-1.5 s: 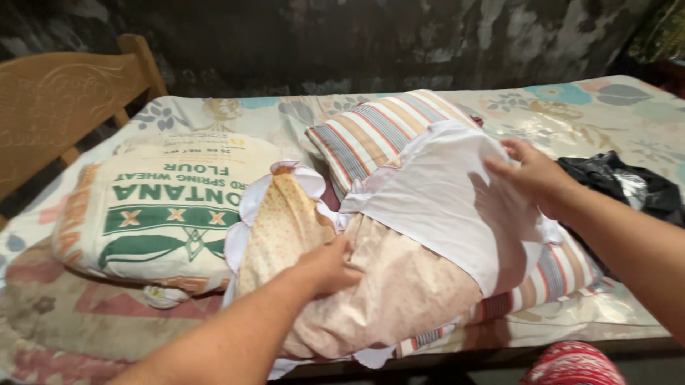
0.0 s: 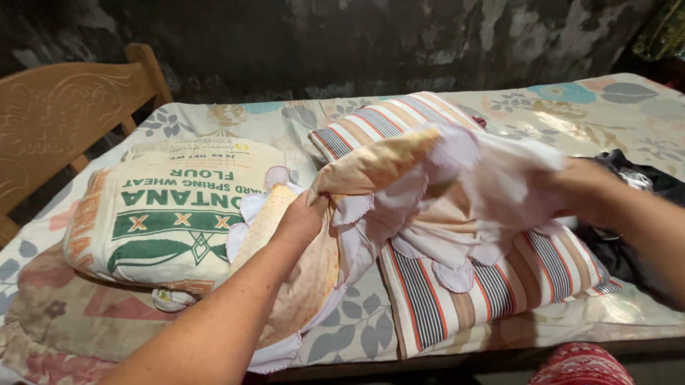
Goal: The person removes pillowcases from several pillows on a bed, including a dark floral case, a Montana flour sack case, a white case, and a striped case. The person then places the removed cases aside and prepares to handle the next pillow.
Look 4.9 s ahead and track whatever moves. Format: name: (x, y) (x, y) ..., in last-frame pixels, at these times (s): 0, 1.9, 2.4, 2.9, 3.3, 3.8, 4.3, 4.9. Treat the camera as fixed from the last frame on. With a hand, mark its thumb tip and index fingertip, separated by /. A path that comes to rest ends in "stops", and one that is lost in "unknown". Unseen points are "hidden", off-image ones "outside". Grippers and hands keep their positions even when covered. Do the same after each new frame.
white and peach scalloped pillowcase: (482, 198) (601, 168) (625, 169) stops
white and yellow scalloped pillowcase: (321, 235) (379, 254) (367, 214) (387, 249) (389, 173) (366, 205) (355, 198) (344, 199)
yellow Hello Kitty pillow: hidden (380, 155) (478, 140) (498, 231) (501, 199) (458, 201) (441, 195) (416, 221)
left hand: (325, 196)/(328, 195) (349, 235)/(334, 201) (360, 159)/(392, 113) (368, 288)/(383, 250) (365, 148)/(385, 138) (440, 249)/(430, 224) (428, 206)/(423, 211) (421, 227)/(391, 205)
right hand: (528, 194)/(510, 176) (558, 161)/(567, 154) (486, 157)/(488, 148) (504, 212)/(499, 228) (506, 213)/(499, 224) (469, 237)/(461, 230) (463, 225)/(460, 216) (432, 218)/(428, 210)

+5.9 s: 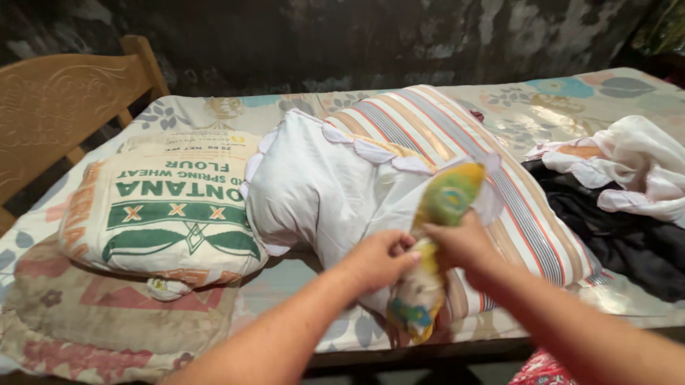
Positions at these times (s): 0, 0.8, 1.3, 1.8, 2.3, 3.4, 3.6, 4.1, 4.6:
white and yellow scalloped pillowcase: (348, 203) (377, 210) (375, 204) (386, 220) (390, 228) (358, 216) (360, 224) (370, 190) (374, 203)
yellow Hello Kitty pillow: (433, 246) (521, 215) (535, 206) (523, 217) (525, 215) (498, 209) (498, 207) (506, 191) (504, 176)
left hand: (417, 260)/(408, 237) (260, 205)/(266, 202) (235, 195)/(228, 198) (351, 231)/(351, 241) (331, 243)/(315, 255) (304, 279)/(297, 213) (296, 284)/(295, 265) (284, 179)/(300, 180) (303, 200)/(314, 202)
right hand: (428, 223)/(439, 210) (524, 205)/(529, 198) (572, 195)/(587, 189) (478, 223)/(490, 178) (513, 181)/(519, 177) (445, 268)/(443, 198) (439, 267)/(445, 207) (502, 168)/(503, 157) (538, 145)/(530, 128)

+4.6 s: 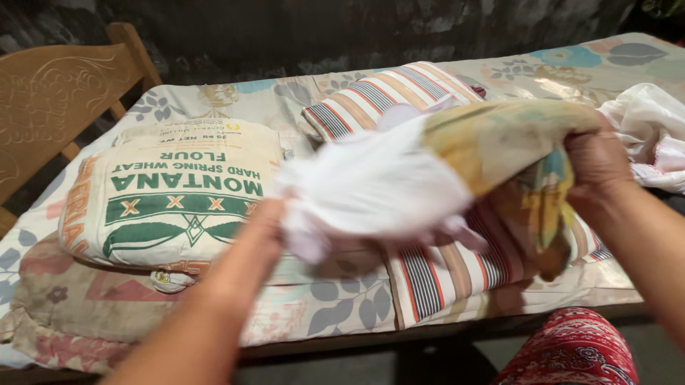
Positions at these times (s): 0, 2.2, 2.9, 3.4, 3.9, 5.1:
white and yellow scalloped pillowcase: (375, 187) hidden (590, 121) stops
yellow Hello Kitty pillow: (508, 155) (455, 165) (422, 186) (420, 180) (304, 113) (189, 124)
left hand: (303, 186)/(314, 187) (414, 206)/(365, 202) (323, 188)/(301, 164) (406, 166)/(390, 145) outside (128, 27)/(97, 14)

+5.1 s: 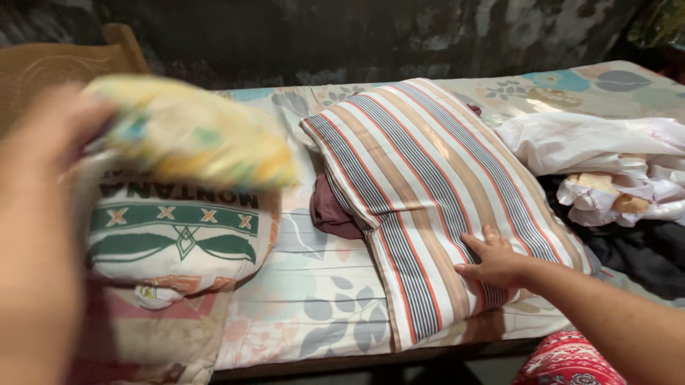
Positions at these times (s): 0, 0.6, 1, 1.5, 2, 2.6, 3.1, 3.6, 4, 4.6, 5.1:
yellow Hello Kitty pillow: (187, 130) (252, 163) (243, 152) (165, 165) stops
striped zippered pillowcase: (439, 203) (432, 198) (418, 194) (419, 194) (409, 212) (396, 194) (267, 166) (313, 144) (283, 213) (285, 180) (405, 218)
left hand: (128, 29)/(95, 14) (317, 225)/(285, 198) (282, 181)/(240, 164) (292, 164)/(258, 151) (323, 278)/(315, 224) (374, 189)/(371, 176) (230, 207)/(273, 187) (274, 195)/(291, 186) (212, 261)/(247, 248) (197, 244)/(222, 226) (287, 148)/(283, 143)
right hand: (457, 273)/(465, 233) (437, 267)/(427, 238) (408, 255)/(397, 227) (392, 254)/(382, 225) (481, 249)/(490, 255) (461, 183)/(441, 202) (384, 188)/(361, 206) (438, 145)/(440, 92) (421, 154)/(381, 195) (425, 75)/(421, 53) (472, 274)/(459, 288)

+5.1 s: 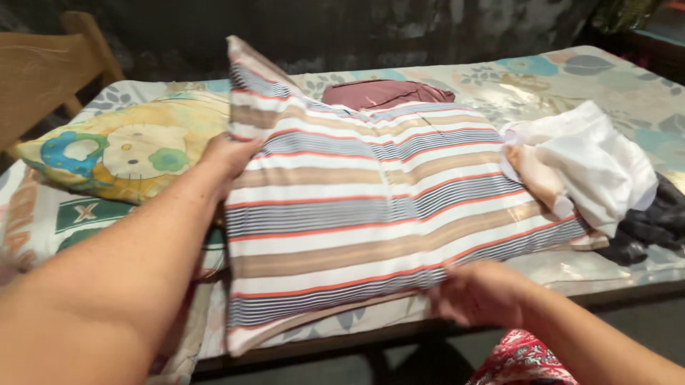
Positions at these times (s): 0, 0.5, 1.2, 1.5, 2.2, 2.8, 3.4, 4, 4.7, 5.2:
striped zippered pillowcase: (385, 203) (379, 196) (378, 201) (380, 194) (383, 192) (386, 191) (366, 203) (379, 204) (378, 204) (378, 198)
left hand: (264, 139)/(260, 135) (330, 240)/(333, 198) (358, 294)/(376, 269) (386, 259)/(385, 241) (391, 205)/(380, 217) (391, 219)/(385, 220) (376, 300)/(378, 290) (350, 129)/(349, 97) (359, 100)/(356, 91) (354, 81)/(357, 80)
right hand: (451, 253)/(440, 268) (402, 244)/(375, 228) (387, 258)/(393, 261) (413, 224)/(407, 231) (399, 222)/(412, 231) (410, 212)/(409, 216) (365, 174)/(372, 173) (394, 149)/(393, 156) (375, 102)/(373, 97) (365, 86)/(361, 80)

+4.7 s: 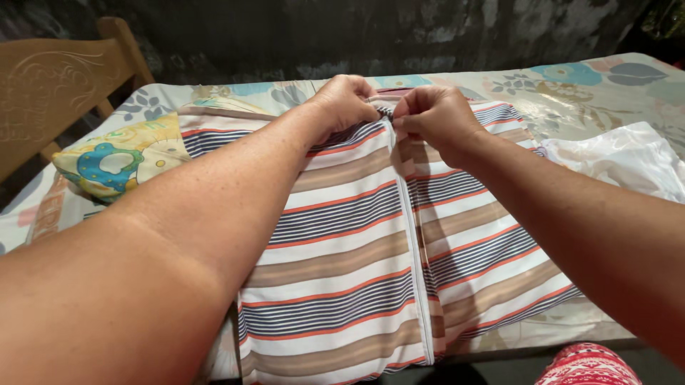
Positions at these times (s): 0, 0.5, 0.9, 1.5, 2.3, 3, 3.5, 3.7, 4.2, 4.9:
striped zippered pillowcase: (396, 230) (396, 224) (398, 228) (392, 213) (380, 234) (386, 241) (398, 240) (408, 228) (388, 216) (414, 218)
dark patterned pillow: hidden hidden hidden hidden hidden hidden (349, 219) (368, 208) (363, 201) (356, 190)
left hand: (379, 121)/(376, 110) (375, 102)/(378, 100) (376, 101)/(377, 101) (365, 76)/(357, 55) (392, 241)/(377, 244) (290, 235)/(227, 206) (309, 211)/(305, 192) (303, 185)/(317, 164) (272, 189)/(272, 178) (355, 200)/(372, 197)
right hand: (396, 124)/(395, 118) (387, 107)/(383, 101) (381, 131)/(377, 125) (399, 254)/(397, 242) (413, 313)/(413, 310) (373, 294)/(354, 286) (327, 278)/(308, 262) (347, 272)/(342, 274) (363, 173)/(354, 174) (328, 254)/(321, 230)

